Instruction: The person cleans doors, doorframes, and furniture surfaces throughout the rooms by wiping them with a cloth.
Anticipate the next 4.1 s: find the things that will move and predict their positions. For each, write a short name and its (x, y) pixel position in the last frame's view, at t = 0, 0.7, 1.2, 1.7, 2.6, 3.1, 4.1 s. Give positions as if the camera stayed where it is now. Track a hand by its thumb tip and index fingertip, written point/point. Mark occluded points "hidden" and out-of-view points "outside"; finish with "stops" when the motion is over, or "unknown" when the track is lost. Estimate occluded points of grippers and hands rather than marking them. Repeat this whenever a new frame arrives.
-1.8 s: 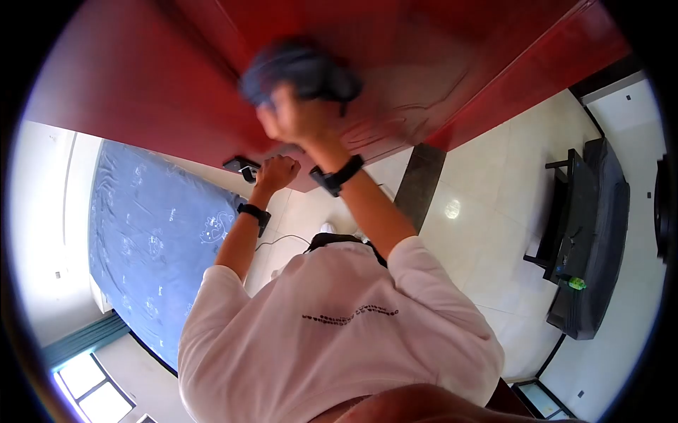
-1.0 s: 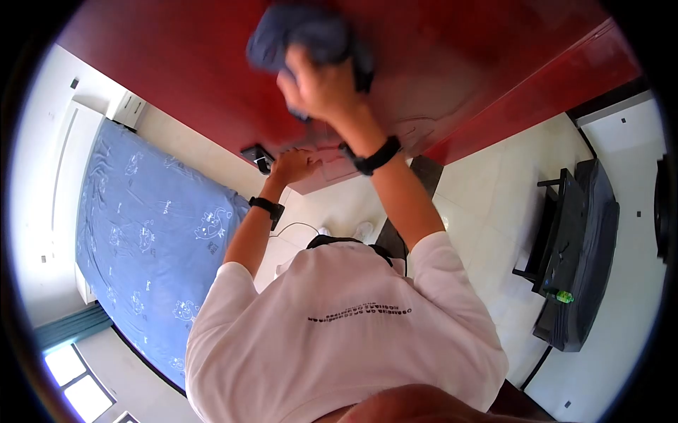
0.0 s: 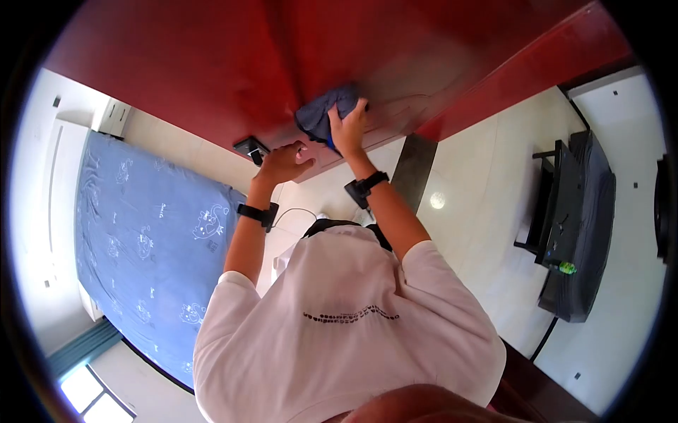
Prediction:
gray-blue cleaning cloth: (324, 114) (407, 46) (495, 50) (364, 84) (412, 89) (355, 100) (341, 87)
red wooden door with black handle: (307, 74) (298, 77) (368, 46) (371, 47) (348, 54) (333, 62) (350, 83)
left hand: (309, 157)/(303, 146) (300, 140)/(308, 129) (96, 111)/(93, 104) (117, 81)/(122, 68) (121, 92)/(127, 78) (122, 94)/(126, 68) (158, 111)/(139, 120)
right hand: (333, 101)/(353, 96) (394, 40)/(425, 41) (496, 38)/(513, 45) (347, 89)/(359, 87) (407, 80)/(401, 86) (386, 68)/(377, 71) (335, 97)/(340, 83)

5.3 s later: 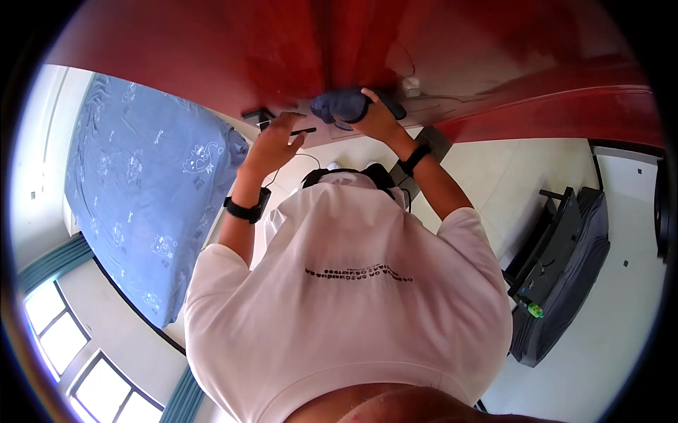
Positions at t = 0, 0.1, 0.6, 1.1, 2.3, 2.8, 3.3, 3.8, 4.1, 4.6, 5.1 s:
gray-blue cleaning cloth: (344, 106) (345, 114) (428, 85) (393, 121) (434, 104) (354, 109) (336, 90) (329, 113) (335, 116) (280, 126) (268, 141)
red wooden door with black handle: (318, 63) (317, 67) (321, 70) (323, 74) (333, 75) (318, 74) (290, 99) (306, 100) (301, 104) (299, 108) (303, 115)
left hand: (304, 129)/(304, 116) (308, 135)/(307, 123) (320, 135)/(311, 129) (331, 130)/(316, 134) (326, 127)/(316, 131) (324, 138)/(325, 132) (204, 120)/(199, 103) (201, 96)/(201, 68) (199, 95)/(203, 65) (205, 100)/(209, 74) (197, 124)/(218, 89)
right hand: (349, 117)/(335, 114) (352, 121)/(338, 118) (439, 73)/(458, 71) (368, 113)/(374, 109) (439, 98)/(451, 99) (340, 112)/(354, 109) (296, 96)/(307, 82) (331, 127)/(321, 122) (331, 116)/(317, 108) (287, 140)/(275, 132) (263, 147)/(256, 136)

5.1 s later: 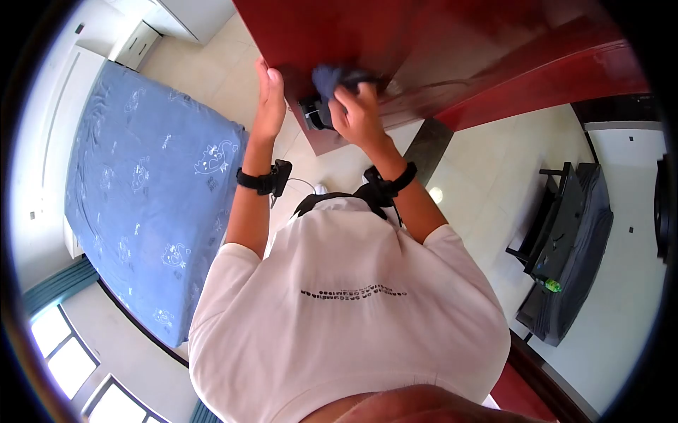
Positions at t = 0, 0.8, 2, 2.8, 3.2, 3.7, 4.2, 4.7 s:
gray-blue cleaning cloth: (337, 85) (391, 56) (392, 106) (377, 108) (398, 101) (372, 109) (466, 87) (418, 105)
red wooden door with black handle: (376, 58) (385, 77) (348, 50) (342, 49) (345, 59) (343, 48) (362, 35) (361, 30)
left hand: (263, 66)/(278, 44) (268, 91)/(295, 67) (359, 139)/(361, 116) (353, 121)/(350, 106) (352, 120)/(351, 108) (353, 123)/(350, 112) (349, 119)/(349, 109) (344, 115)/(343, 108)
right hand: (330, 91)/(326, 79) (379, 38)/(392, 25) (408, 85)/(404, 94) (367, 103)/(373, 101) (397, 101)/(401, 98) (364, 115)/(368, 111) (472, 80)/(476, 83) (417, 92)/(422, 91)

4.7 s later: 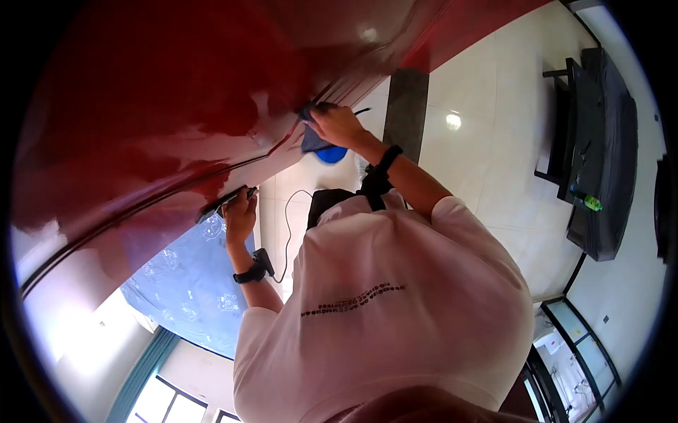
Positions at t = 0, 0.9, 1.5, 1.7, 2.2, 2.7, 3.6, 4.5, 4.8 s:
gray-blue cleaning cloth: (320, 132) (252, 106) (294, 126) (251, 134) (249, 121) (366, 19) (353, 24) (260, 100) (294, 94)
red wooden door with black handle: (212, 106) (199, 139) (222, 120) (222, 117) (228, 99) (255, 67) (284, 39) stops
left hand: (253, 193)/(251, 184) (242, 195)/(243, 188) (243, 184)/(243, 183) (240, 181)/(240, 182) (229, 170)/(230, 169) (231, 155)/(228, 163) (344, 61)/(319, 38) (235, 114)/(212, 123) (265, 104)/(264, 106)
right hand: (311, 119)/(319, 111) (248, 136)/(241, 129) (294, 113)/(298, 93) (241, 133)/(253, 116) (247, 131)/(246, 111) (376, 17)/(382, 1) (364, 43)/(347, 33) (303, 91)/(302, 82) (320, 84)/(327, 95)

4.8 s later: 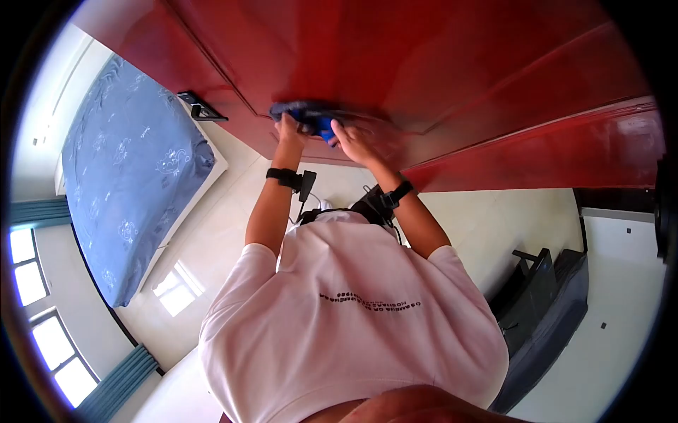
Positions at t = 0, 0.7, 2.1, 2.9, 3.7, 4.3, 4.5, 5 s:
gray-blue cleaning cloth: (309, 116) (352, 93) (509, 124) (561, 97) (602, 100) (450, 143) (444, 134) (438, 143)
left hand: (286, 107)/(284, 108) (326, 85)/(324, 81) (501, 126)/(499, 113) (537, 90)/(538, 81) (612, 129)/(625, 108) (442, 134)/(438, 121) (413, 126)/(417, 130) (413, 121)/(426, 125)
right hand: (331, 121)/(329, 135) (377, 97)/(376, 90) (493, 132)/(512, 121) (549, 94)/(573, 87) (569, 98)/(595, 96) (461, 145)/(472, 135) (457, 123)/(462, 120) (452, 154)/(451, 142)

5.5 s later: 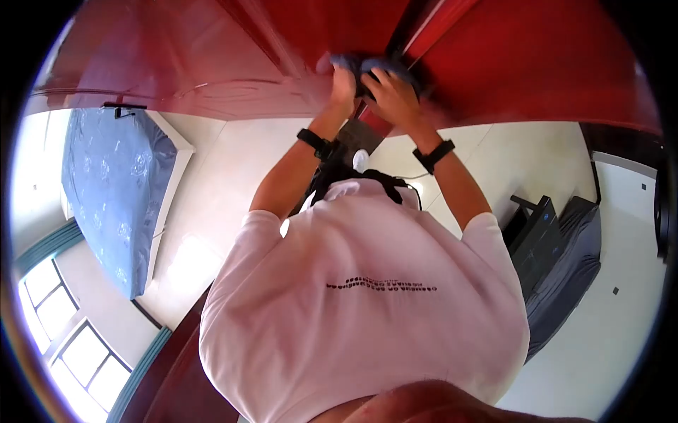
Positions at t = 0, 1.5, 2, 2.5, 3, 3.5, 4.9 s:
gray-blue cleaning cloth: (368, 74) (454, 140) (519, 87) (449, 149) (427, 89) (482, 101) (534, 78)
left hand: (333, 54)/(354, 55) (432, 80)/(442, 89) (467, 50)/(458, 37) (437, 132)/(436, 129) (411, 99)/(405, 85) (481, 101)/(461, 89) (533, 70)/(522, 68)
right hand: (368, 92)/(362, 74) (466, 134)/(463, 120) (518, 99)/(528, 93) (456, 160)/(449, 149) (445, 129)/(450, 117) (489, 128)/(501, 100) (535, 48)/(532, 40)

